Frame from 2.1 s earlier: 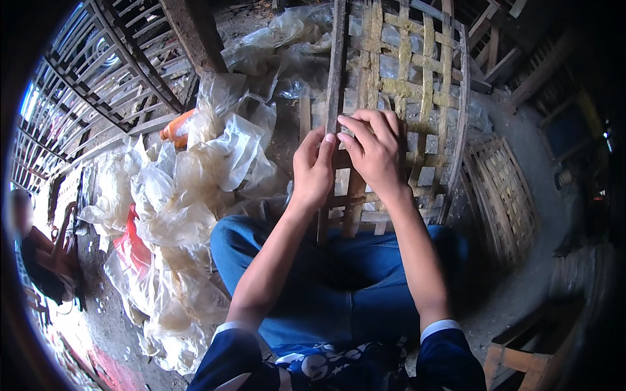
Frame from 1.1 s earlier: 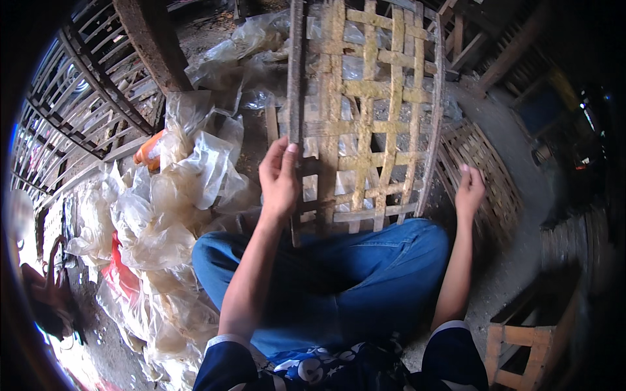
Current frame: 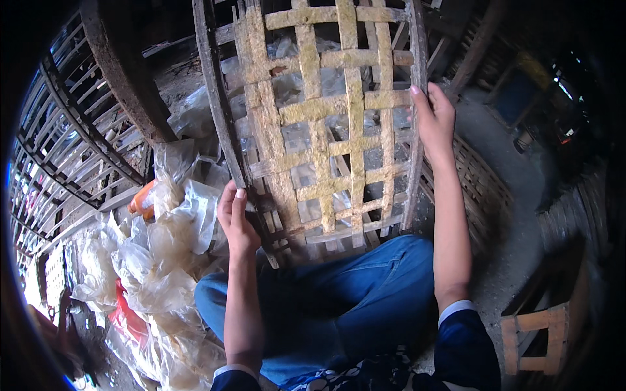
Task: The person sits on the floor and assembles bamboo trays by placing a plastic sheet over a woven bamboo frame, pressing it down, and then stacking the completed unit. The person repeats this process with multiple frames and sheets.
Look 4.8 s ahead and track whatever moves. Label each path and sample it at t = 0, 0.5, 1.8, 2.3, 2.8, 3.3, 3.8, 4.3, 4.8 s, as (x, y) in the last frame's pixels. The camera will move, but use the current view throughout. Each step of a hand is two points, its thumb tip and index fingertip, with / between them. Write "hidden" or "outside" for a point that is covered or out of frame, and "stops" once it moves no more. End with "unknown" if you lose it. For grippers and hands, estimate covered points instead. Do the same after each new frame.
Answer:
worn woven bamboo tray with grey rails: (318, 109) (331, 119) (361, 130) (362, 134) (369, 142) (334, 131) (291, 138) (283, 139) (293, 147)
left hand: (242, 191)/(249, 181) (251, 196)/(256, 184) (277, 200)/(281, 189) (277, 200)/(280, 189) (286, 201)/(287, 189) (257, 193)/(259, 178) (224, 188)/(229, 174) (227, 188)/(229, 176) (233, 189)/(234, 180)
right hand: (413, 89)/(411, 86) (420, 111)/(417, 103) (455, 61)/(445, 67) (448, 92)/(450, 76) (441, 126)/(443, 99) (440, 173)/(441, 165) (411, 148)/(407, 135) (379, 163)/(390, 144) (394, 161)/(396, 158)

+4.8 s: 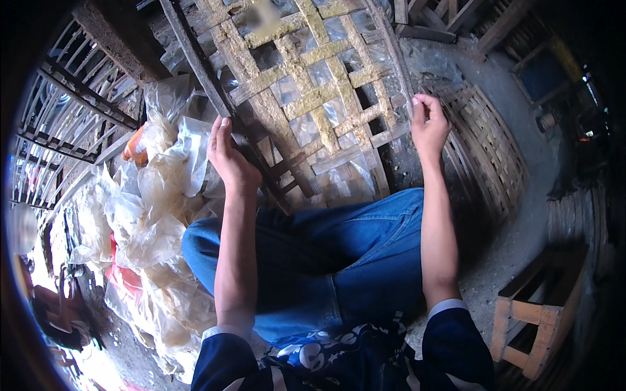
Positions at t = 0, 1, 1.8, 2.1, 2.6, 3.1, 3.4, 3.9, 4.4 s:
worn woven bamboo tray with grey rails: (298, 73) (323, 76) (347, 90) (347, 91) (345, 91) (347, 93) (336, 90) (317, 111) (315, 129)
left hand: (224, 121)/(228, 112) (251, 116)/(255, 108) (280, 121)/(285, 113) (281, 121)/(287, 111) (279, 121)/(285, 115) (285, 122)/(287, 115) (272, 119)/(273, 112) (258, 123)/(260, 120) (262, 144)/(258, 144)
right hand: (416, 102)/(418, 99) (320, 173)/(303, 138) (318, 193)/(304, 145) (317, 193)/(309, 153) (316, 189)/(308, 151) (318, 191)/(311, 151) (309, 181)/(307, 126) (382, 119)/(387, 120) (368, 135)/(374, 134)

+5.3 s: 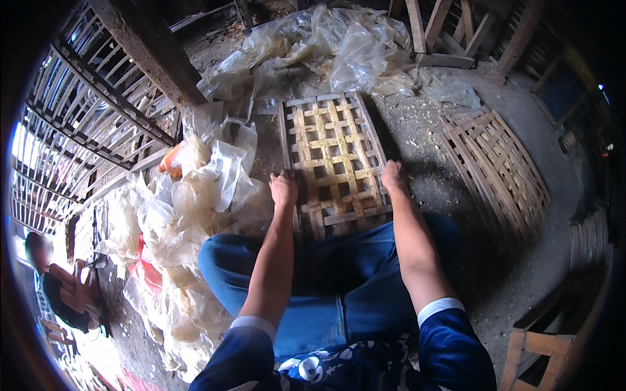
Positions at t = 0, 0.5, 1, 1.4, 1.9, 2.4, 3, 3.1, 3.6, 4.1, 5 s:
clear plastic sheet: (360, 57) (360, 57) (360, 57) (360, 57) (360, 57) (358, 57) (382, 65) (374, 78) (359, 155) (354, 171) (338, 165)
left hand: (293, 175)/(286, 172) (334, 205)/(318, 172) (326, 198)/(313, 168) (332, 195)/(309, 171) (342, 207)/(314, 181) (336, 206)/(313, 179) (338, 202)/(315, 172) (337, 199)/(312, 170) (301, 165)/(296, 166) (319, 169)/(309, 167) (299, 152)/(288, 156)
right hand: (389, 169)/(389, 168) (390, 171)/(392, 166) (388, 175)/(395, 168) (386, 157)/(393, 152) (373, 91)/(382, 94) (369, 81)/(374, 80) (402, 42)/(400, 36) (381, 56)/(373, 53) (312, 207)/(302, 187) (392, 159)/(404, 158) (376, 138)/(381, 141)

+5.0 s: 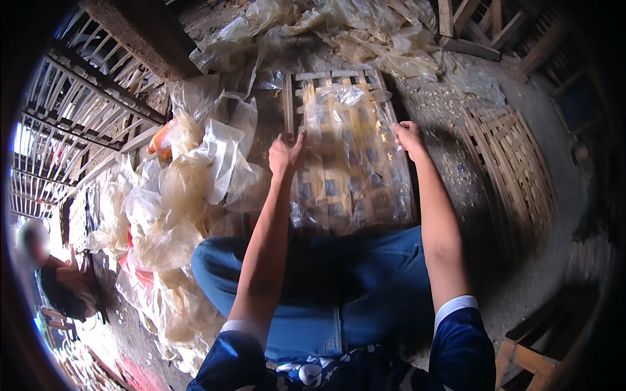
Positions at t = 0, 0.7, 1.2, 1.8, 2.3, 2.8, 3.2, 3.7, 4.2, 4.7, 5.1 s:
clear plastic sheet: (350, 154) (347, 155) (343, 142) (347, 146) stops
left hand: (305, 134)/(292, 137) (330, 96)/(323, 86) (304, 86)/(301, 70) (336, 117)/(328, 99) (335, 117)/(327, 97) (337, 117)/(329, 97) (336, 116)/(328, 97) (335, 117)/(326, 97) (334, 115)/(325, 94) (342, 114)/(329, 92) (321, 108)/(310, 96)
right hand: (393, 123)/(398, 126) (382, 85)/(385, 88) (390, 84)/(395, 80) (387, 99)/(398, 87) (335, 115)/(340, 94) (399, 104)/(409, 89) (411, 130)/(418, 113) (367, 150)/(364, 128) (370, 172)/(368, 144) (457, 183)/(464, 167) (405, 181)/(417, 164)

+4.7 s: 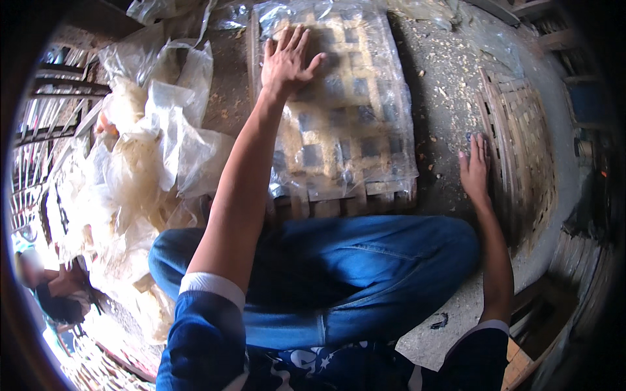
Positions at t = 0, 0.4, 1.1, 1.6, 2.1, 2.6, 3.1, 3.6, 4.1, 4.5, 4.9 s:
clear plastic sheet: (337, 95) (330, 99) (330, 99) (324, 96) (328, 96) (336, 100) stops
light tan bamboo lattice tray: (526, 152) (526, 152) (526, 152) (526, 152) (526, 152) (526, 152) (526, 152) (529, 149) (577, 180) (567, 172) (550, 169)
left hand: (322, 55)/(306, 28) (293, 49)/(278, 33) (263, 130)/(254, 126) (279, 156)/(256, 135) (277, 140)/(253, 124) (270, 127)/(244, 114) (258, 121)/(251, 104) (266, 122)/(263, 104) (257, 119)/(251, 96) (257, 119)/(250, 95) (263, 121)/(255, 99)
right hand: (462, 150)/(472, 133) (403, 144)/(417, 123) (409, 148)/(417, 140) (397, 136)/(413, 131) (401, 136)/(413, 126) (411, 126)/(421, 121) (496, 145)/(512, 139) (511, 177)/(525, 174) unknown

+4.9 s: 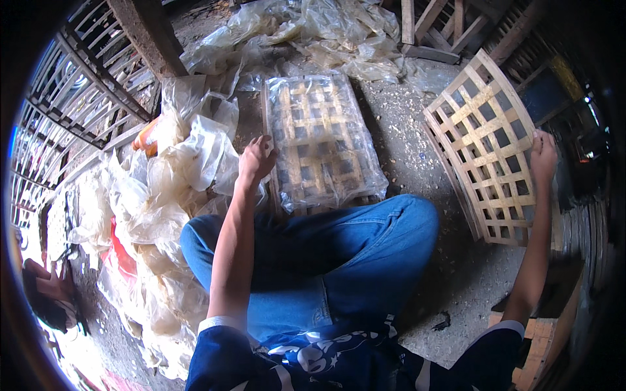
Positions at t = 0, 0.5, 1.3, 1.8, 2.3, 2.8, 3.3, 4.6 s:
light tan bamboo lattice tray: (489, 152) (439, 72) (320, 111) (323, 132) (324, 131) (326, 133) (318, 141) (317, 140)
left hand: (274, 152)/(269, 138) (281, 124)/(275, 121) (260, 129)/(270, 149) (271, 149)/(275, 168) (271, 151)/(275, 166) (275, 160)/(271, 168) (276, 167)/(265, 161) (245, 176)/(231, 163)
right hand: (537, 133)/(537, 131) (527, 60)/(519, 55) (378, 116)/(380, 114) (374, 134)/(376, 137) (375, 136)/(377, 138) (373, 141)/(377, 141) (370, 145)/(375, 143) (361, 143)/(363, 137)

